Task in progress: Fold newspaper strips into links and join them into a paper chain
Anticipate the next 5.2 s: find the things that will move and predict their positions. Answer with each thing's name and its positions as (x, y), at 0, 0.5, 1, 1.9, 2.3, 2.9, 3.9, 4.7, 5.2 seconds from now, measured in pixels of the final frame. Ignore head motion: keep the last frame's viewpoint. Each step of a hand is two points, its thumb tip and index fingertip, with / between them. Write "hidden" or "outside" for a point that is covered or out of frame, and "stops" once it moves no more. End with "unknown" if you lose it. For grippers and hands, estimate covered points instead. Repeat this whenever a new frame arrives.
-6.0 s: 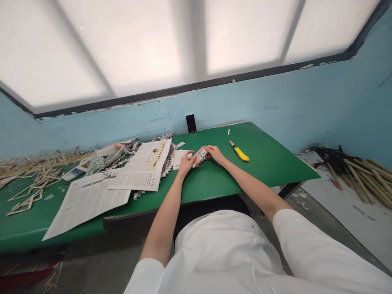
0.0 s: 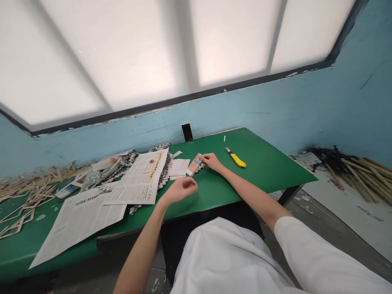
small newspaper strip: (195, 165) (197, 166) (196, 166) (197, 163) (197, 163) (199, 160) (202, 162) (199, 161) (195, 160)
left hand: (197, 188)/(197, 189) (198, 159)/(198, 165) (197, 163)/(198, 165) (197, 163)/(196, 164) (197, 164)/(195, 163) (196, 161)/(197, 165) (200, 165)/(200, 167) (195, 163)/(196, 165) (189, 159)/(189, 164)

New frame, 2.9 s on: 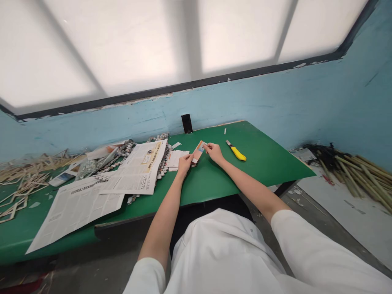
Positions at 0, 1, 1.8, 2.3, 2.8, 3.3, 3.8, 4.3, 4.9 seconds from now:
small newspaper strip: (198, 152) (202, 154) (199, 153) (194, 152) (194, 151) (195, 154) (198, 155) (197, 156) (196, 160)
left hand: (195, 153)/(196, 156) (199, 156)/(199, 158) (195, 154)/(195, 157) (189, 150)/(188, 155) (190, 154)/(188, 153) (187, 154)/(193, 154) (200, 157)/(201, 161) (199, 157)/(201, 159) (199, 157)/(200, 163)
right hand: (203, 145)/(207, 152) (201, 147)/(203, 149) (201, 147)/(204, 152) (201, 148)/(202, 152) (203, 148)/(200, 147) (205, 150)/(203, 151) (202, 151)/(200, 149) (199, 148)/(203, 155) (197, 153)/(201, 158)

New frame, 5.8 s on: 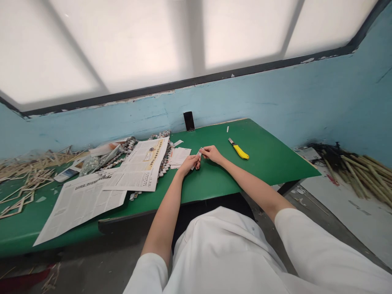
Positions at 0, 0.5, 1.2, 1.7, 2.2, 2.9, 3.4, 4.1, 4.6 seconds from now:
small newspaper strip: (198, 157) (201, 152) (203, 149) (202, 152) (200, 151) (198, 150) (200, 153) stops
left hand: (201, 154)/(200, 161) (201, 154)/(199, 161) (200, 154)/(198, 162) (201, 154)/(199, 161) (198, 151)/(200, 154) (193, 152)/(196, 149) (192, 149)/(200, 152) (203, 156)/(202, 159) (202, 155)/(201, 159)
right hand: (199, 150)/(203, 157) (204, 144)/(208, 152) (197, 153)/(198, 156) (204, 144)/(209, 150) (205, 143)/(205, 149) (205, 147)/(203, 146) (207, 148)/(205, 148) (202, 149)/(199, 150) (199, 149)/(198, 154)

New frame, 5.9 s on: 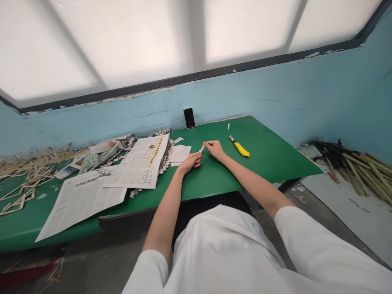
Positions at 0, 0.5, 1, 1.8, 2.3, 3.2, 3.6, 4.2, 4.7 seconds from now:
right hand: (203, 142)/(207, 150) (204, 142)/(204, 147) (199, 148)/(201, 153) (201, 146)/(200, 151) (201, 145)/(201, 149) (216, 132)/(216, 137) (198, 151)/(200, 154) (208, 138)/(210, 144) (199, 148)/(199, 153)

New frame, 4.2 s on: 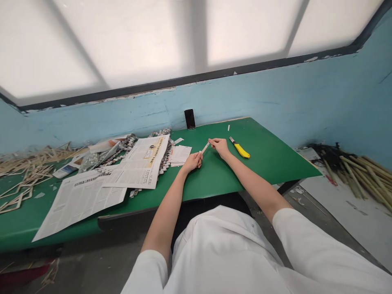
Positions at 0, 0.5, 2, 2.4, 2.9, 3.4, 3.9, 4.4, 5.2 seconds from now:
small newspaper strip: (205, 148) (204, 146) (199, 153) (200, 152) (201, 151) (201, 152) (200, 153) (200, 153) (197, 152)
left hand: (203, 152)/(202, 159) (201, 151)/(200, 158) (201, 153)/(203, 158) (201, 152)/(202, 157) (202, 152)/(201, 158) (202, 153)/(202, 159) (203, 153)/(204, 157) (203, 154)/(205, 158) (196, 150)/(196, 151)
right hand: (208, 139)/(210, 145) (200, 149)/(199, 153) (202, 154)/(193, 152) (200, 150)/(196, 150) (201, 149)/(201, 153) (201, 147)/(203, 153) (201, 148)/(202, 152) (200, 150)/(205, 152) (199, 152)/(203, 155)

